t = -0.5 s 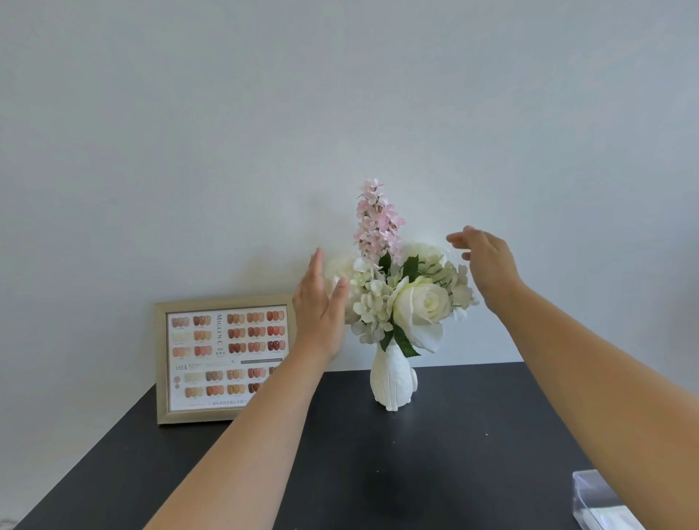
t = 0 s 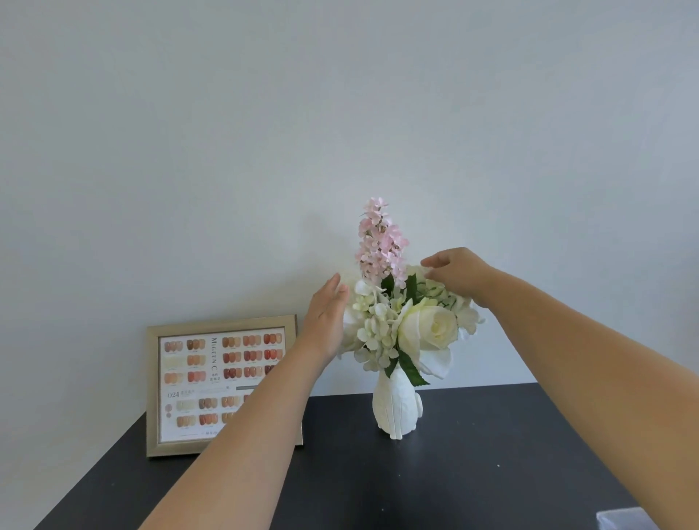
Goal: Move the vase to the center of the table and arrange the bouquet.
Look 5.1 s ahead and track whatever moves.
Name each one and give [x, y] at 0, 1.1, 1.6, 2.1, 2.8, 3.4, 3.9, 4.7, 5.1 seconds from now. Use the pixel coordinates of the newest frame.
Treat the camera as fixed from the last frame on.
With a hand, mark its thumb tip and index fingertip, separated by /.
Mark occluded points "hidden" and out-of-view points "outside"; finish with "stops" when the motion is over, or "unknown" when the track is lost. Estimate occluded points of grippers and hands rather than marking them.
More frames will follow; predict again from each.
left hand: [343, 283]/[339, 271] [355, 306]/[340, 283] [358, 329]/[334, 296] [374, 336]/[368, 317] [386, 303]/[387, 277] [395, 327]/[396, 297] [350, 319]/[331, 287] [362, 324]/[335, 290] [369, 328]/[339, 292]
right hand: [428, 274]/[422, 264] [457, 303]/[444, 287] [422, 354]/[429, 307] [425, 329]/[424, 293] [443, 282]/[446, 256] [414, 291]/[418, 272] [460, 273]/[455, 255] [484, 266]/[472, 253] [462, 305]/[458, 277]

